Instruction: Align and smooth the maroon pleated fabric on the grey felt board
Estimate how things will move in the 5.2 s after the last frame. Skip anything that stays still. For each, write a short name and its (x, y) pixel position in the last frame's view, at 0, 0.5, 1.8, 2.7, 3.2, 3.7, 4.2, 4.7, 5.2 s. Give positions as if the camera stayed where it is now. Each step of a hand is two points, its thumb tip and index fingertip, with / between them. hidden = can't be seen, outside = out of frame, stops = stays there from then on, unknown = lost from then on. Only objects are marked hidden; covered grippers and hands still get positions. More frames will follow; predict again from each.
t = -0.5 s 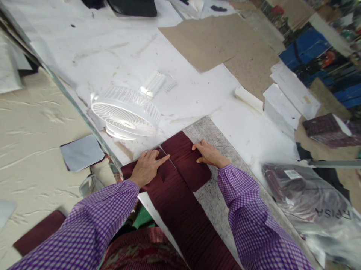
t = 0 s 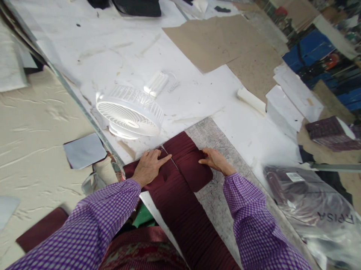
single maroon fabric piece: (194, 170) (197, 171) (201, 172) (218, 157) (199, 173) (197, 171) (194, 172) stops
left hand: (158, 161)/(171, 155) (158, 161)/(171, 155) (157, 161)/(172, 154) (159, 163)/(177, 161) (159, 163)/(175, 160) (159, 163)/(175, 160) (158, 163)/(175, 156) stops
right hand: (199, 160)/(201, 157) (204, 165)/(207, 168) (204, 165)/(211, 168) (224, 156)/(219, 157) (203, 163)/(204, 165) (202, 162)/(204, 165) (201, 162)/(204, 154) (184, 156)/(184, 152) (185, 152)/(186, 154)

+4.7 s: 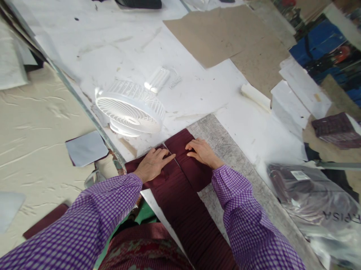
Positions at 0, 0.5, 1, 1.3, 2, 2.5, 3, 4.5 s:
right hand: (187, 154)/(186, 150) (187, 150)/(188, 152) (187, 149)/(188, 151) (187, 150)/(187, 150) (180, 155)/(180, 155) (180, 155)/(181, 155) (192, 148)/(187, 148) (198, 153)/(200, 146)

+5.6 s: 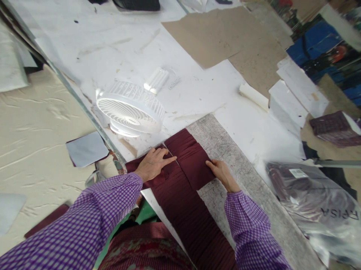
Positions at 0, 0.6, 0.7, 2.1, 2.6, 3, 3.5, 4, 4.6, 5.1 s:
right hand: (206, 161)/(211, 170) (206, 161)/(207, 169) (206, 161)/(207, 168) (200, 152)/(197, 146) (200, 149)/(199, 150) (200, 150)/(198, 149) (198, 147)/(196, 149) (196, 146)/(194, 146) (195, 156)/(195, 155) (209, 168)/(211, 170)

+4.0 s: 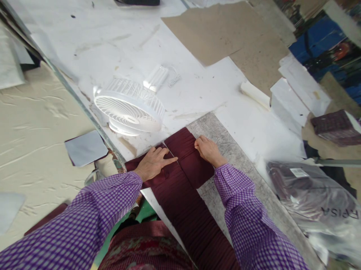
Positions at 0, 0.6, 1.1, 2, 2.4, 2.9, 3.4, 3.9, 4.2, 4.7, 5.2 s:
left hand: (160, 160)/(179, 157) (160, 160)/(177, 157) (160, 160)/(177, 157) (161, 160)/(177, 157) (160, 160)/(177, 157) (160, 160)/(177, 157) (160, 160)/(177, 157) (160, 160)/(177, 157) (160, 160)/(177, 157) (160, 159)/(177, 157) (162, 159)/(171, 147)
right hand: (197, 146)/(195, 145) (195, 156)/(196, 154) (209, 167)/(211, 169) (200, 156)/(198, 152) (200, 157)/(200, 158) (209, 171)/(212, 167) (210, 170)/(216, 176) (210, 169)/(212, 161) (188, 182)/(186, 174) (191, 167)/(199, 154) (179, 145)/(191, 135)

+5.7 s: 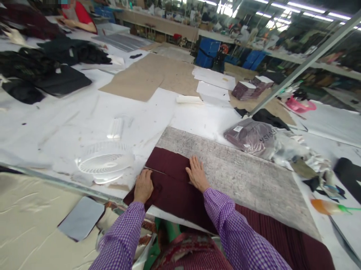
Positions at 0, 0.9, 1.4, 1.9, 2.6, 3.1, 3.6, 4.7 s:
small stack of maroon fabric pieces: (143, 195) (142, 196) (162, 224) (174, 205) (173, 205) (173, 206) (173, 206) hidden
left hand: (150, 178)/(152, 172) (155, 177)/(154, 174) (172, 200)/(171, 197) (181, 188)/(182, 180) (181, 186)/(180, 181) (181, 186)/(179, 180) (181, 188)/(180, 185) unknown
right hand: (186, 169)/(189, 158) (177, 200)/(175, 191) (192, 185)/(190, 181) (191, 180)/(190, 178) (182, 180)/(184, 179) stops

